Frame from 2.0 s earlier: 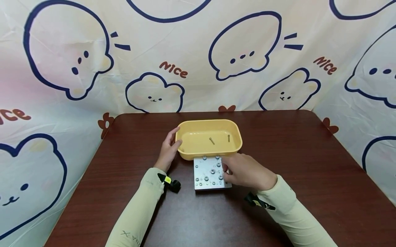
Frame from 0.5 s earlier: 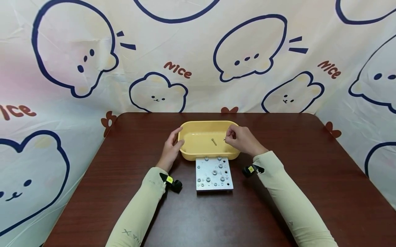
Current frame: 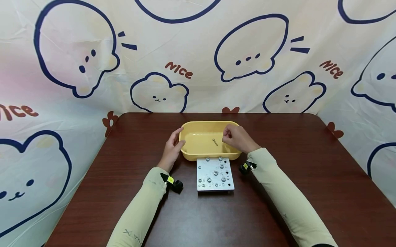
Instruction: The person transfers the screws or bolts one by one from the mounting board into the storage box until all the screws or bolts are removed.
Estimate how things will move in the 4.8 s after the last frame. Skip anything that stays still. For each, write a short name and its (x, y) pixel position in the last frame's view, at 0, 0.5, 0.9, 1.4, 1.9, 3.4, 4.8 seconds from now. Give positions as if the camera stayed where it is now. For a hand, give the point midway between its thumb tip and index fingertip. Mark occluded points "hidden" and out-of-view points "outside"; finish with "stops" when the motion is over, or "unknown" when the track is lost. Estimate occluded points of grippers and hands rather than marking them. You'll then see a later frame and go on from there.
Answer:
right hand: (221, 137) (220, 140) (219, 140) (218, 140) (219, 142) (221, 130) (217, 164)

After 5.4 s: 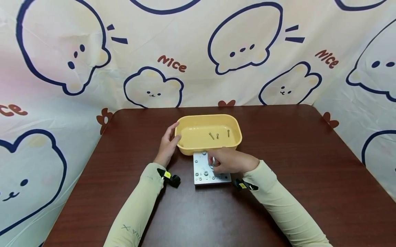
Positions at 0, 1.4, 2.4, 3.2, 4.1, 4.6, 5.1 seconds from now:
thick silver socket-head bolt: (213, 165) (213, 163) (213, 160) (223, 138) (219, 139) stops
right hand: (207, 166) (208, 164) (209, 158) (220, 138) (213, 133) stops

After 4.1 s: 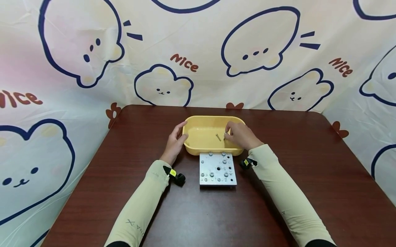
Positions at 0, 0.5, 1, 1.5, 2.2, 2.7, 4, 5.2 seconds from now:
right hand: (222, 134) (221, 136) (220, 136) (221, 134) (220, 135) (220, 134) (222, 152) (217, 180)

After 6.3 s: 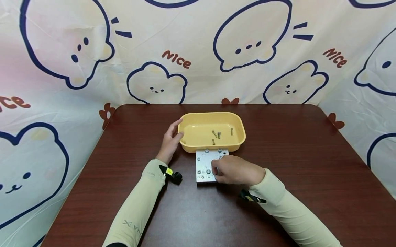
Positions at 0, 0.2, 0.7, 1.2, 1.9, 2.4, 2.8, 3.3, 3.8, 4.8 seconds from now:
small silver screw: (215, 175) (215, 175) (215, 175) (215, 175) (215, 172) (216, 168) (217, 164) (220, 155) (225, 142) (228, 131)

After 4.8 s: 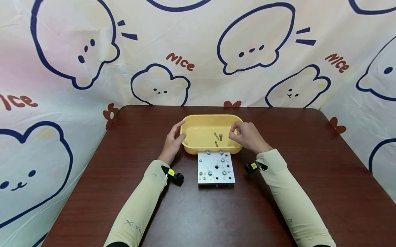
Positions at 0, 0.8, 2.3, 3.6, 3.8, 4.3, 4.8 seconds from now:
small silver screw: (230, 133) (225, 136) (225, 138) (224, 140) (224, 139) hidden hidden

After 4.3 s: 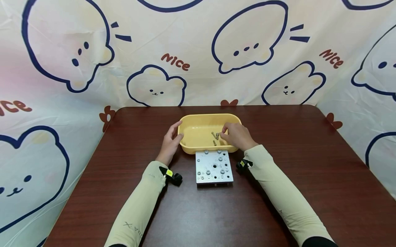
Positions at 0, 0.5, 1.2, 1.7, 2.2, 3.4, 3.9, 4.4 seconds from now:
right hand: (218, 134) (217, 134) (208, 153) (200, 168) (199, 177) unknown

